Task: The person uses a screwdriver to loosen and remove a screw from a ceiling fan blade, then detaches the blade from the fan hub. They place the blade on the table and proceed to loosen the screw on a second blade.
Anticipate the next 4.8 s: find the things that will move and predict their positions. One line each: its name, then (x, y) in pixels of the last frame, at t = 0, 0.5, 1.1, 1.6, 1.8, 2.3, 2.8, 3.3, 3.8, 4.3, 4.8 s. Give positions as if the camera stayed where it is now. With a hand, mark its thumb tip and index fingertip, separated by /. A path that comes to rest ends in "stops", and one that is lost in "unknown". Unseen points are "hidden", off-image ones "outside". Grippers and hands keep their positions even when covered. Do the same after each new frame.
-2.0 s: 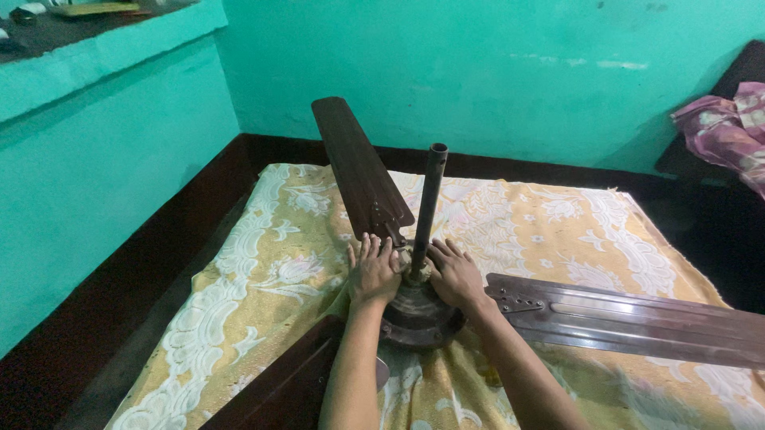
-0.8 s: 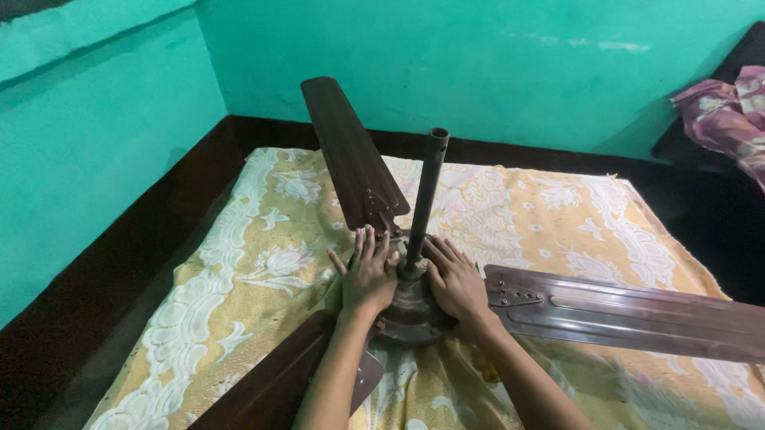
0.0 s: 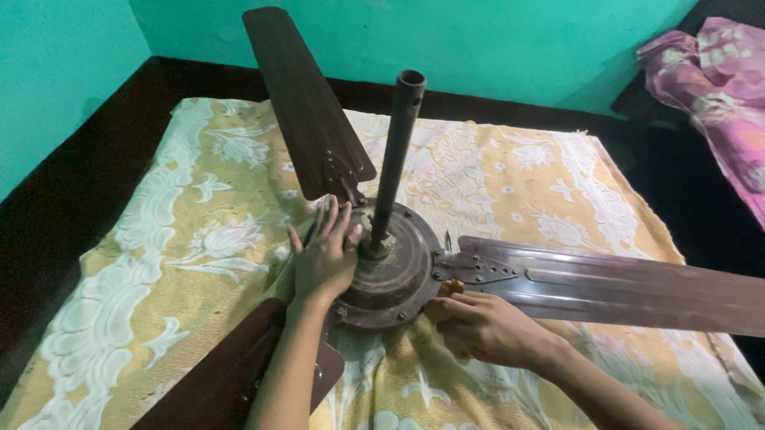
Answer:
yellow-handled screwdriver: (454, 315) (455, 301) (515, 205) (504, 187) (508, 189) (493, 193) (486, 192) (485, 194) (483, 195) (483, 194) (484, 187)
left hand: (358, 226)/(345, 201) (358, 241)/(319, 208) (431, 229)/(451, 218) (446, 224)/(457, 203) (440, 218)/(459, 196) (443, 232)/(457, 201) (453, 232)/(456, 203) (463, 227)/(464, 205) (445, 225)/(457, 202) (436, 237)/(460, 207) (465, 226)/(463, 206)
right hand: (454, 338)/(448, 332) (474, 366)/(452, 351) (556, 199)/(573, 156) (536, 159)/(559, 123) (539, 159)/(565, 124) (516, 164)/(536, 137) (506, 164)/(528, 131) (496, 162)/(533, 133) (507, 161)/(536, 134) (502, 161)/(532, 131) (510, 159)/(528, 123)

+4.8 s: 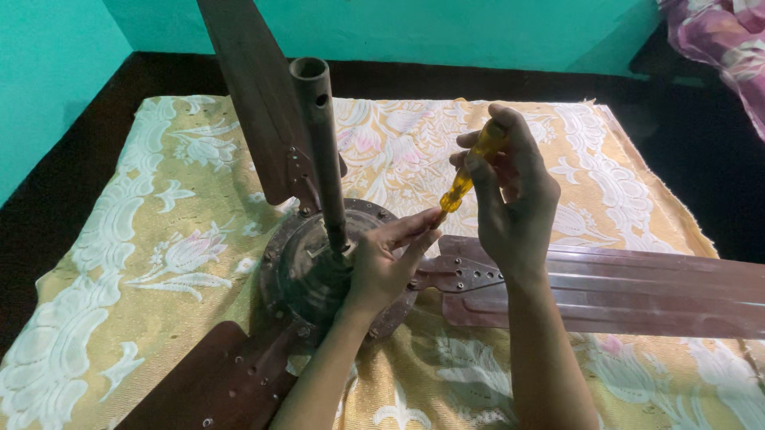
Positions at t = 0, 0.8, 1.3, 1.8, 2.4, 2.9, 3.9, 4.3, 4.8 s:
yellow-handled screwdriver: (460, 186) (454, 183) (441, 183) (440, 183) (443, 187) (441, 186) (444, 177) stops
right hand: (478, 158)/(495, 113) (457, 146)/(459, 113) (447, 155)/(508, 92) (435, 150)/(466, 91) (448, 160)/(466, 119) (440, 150)/(464, 100) (414, 167)/(460, 114) (455, 161)/(475, 112) (417, 165)/(459, 116)

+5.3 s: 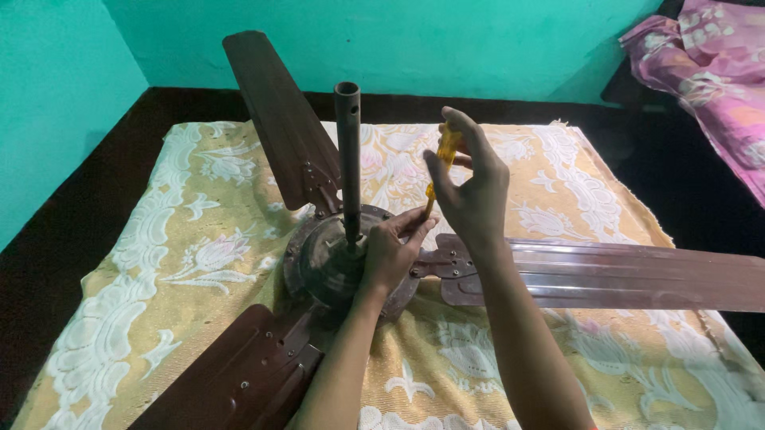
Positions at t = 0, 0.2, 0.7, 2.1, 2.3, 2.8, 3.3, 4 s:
right hand: (426, 150)/(446, 108) (428, 147)/(452, 124) (426, 151)/(459, 116) (447, 145)/(470, 112) (433, 156)/(463, 111) (428, 150)/(452, 113) (429, 146)/(445, 101) (414, 160)/(453, 115)

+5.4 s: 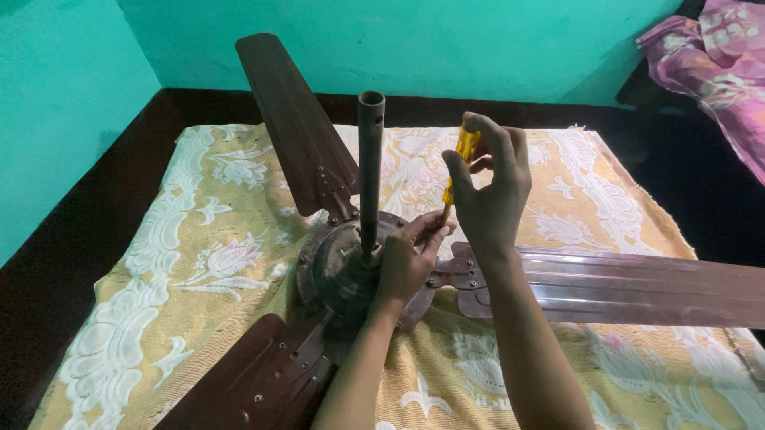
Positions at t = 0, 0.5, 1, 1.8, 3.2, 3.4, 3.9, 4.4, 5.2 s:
yellow-handled screwdriver: (455, 177) (454, 173) (454, 182) (408, 190) (444, 194) (459, 197) stops
left hand: (447, 228)/(448, 213) (447, 228)/(448, 210) (447, 229)/(448, 214) (435, 221)/(434, 210) (443, 242)/(437, 230) (448, 253)/(455, 232) (441, 246)/(454, 217) (439, 242)/(447, 224) (444, 237)/(438, 232)
right hand: (446, 153)/(468, 116) (437, 157)/(466, 107) (448, 159)/(461, 117) (451, 259)/(439, 248) (456, 240)/(460, 178) (461, 222)/(466, 174) (461, 215)/(462, 188) (462, 213)/(464, 187) (447, 209)/(481, 152)

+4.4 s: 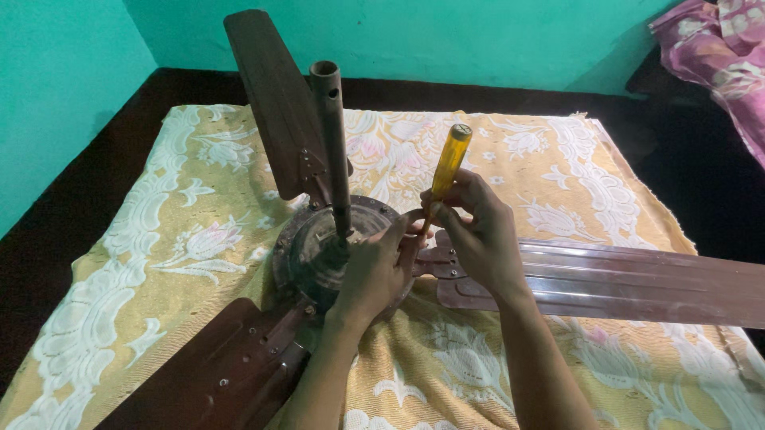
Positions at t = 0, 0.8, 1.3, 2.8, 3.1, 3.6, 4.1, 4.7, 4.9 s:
left hand: (415, 234)/(423, 216) (421, 229)/(415, 224) (433, 235)/(427, 214) (434, 217)/(443, 191) (434, 218)/(445, 190) (433, 220)/(444, 191) (433, 222)/(444, 190) (437, 219)/(444, 189) (431, 220)/(431, 178)
right hand: (438, 205)/(441, 178) (420, 200)/(456, 141) (437, 182)/(461, 124) (427, 179)/(468, 142) (431, 178)/(472, 151) (429, 178)/(470, 149) (430, 175)/(470, 150) (427, 180)/(460, 135) (425, 182)/(453, 131)

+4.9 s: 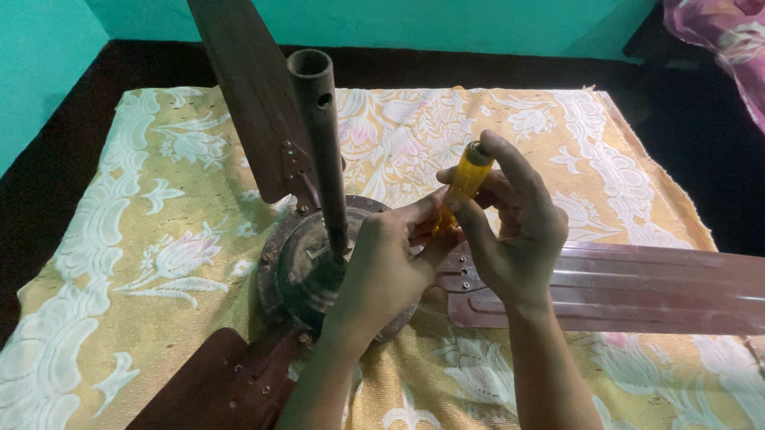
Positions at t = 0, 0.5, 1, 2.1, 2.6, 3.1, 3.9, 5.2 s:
yellow-handled screwdriver: (458, 197) (474, 198) (467, 206) (461, 230) (455, 238) (475, 238) (494, 227) (466, 196)
left hand: (456, 237)/(454, 186) (462, 236)/(469, 192) (471, 245)/(472, 207) (394, 258)/(426, 215) (405, 259)/(435, 224) (410, 262)/(437, 233) (436, 279)/(447, 251) (472, 224)/(459, 199)
right hand: (453, 196)/(491, 134) (458, 182)/(518, 157) (462, 213)/(500, 165) (517, 136)/(508, 179) (501, 168)/(489, 197) (523, 168)/(508, 184) (547, 153)/(540, 160) (446, 165)/(502, 125)

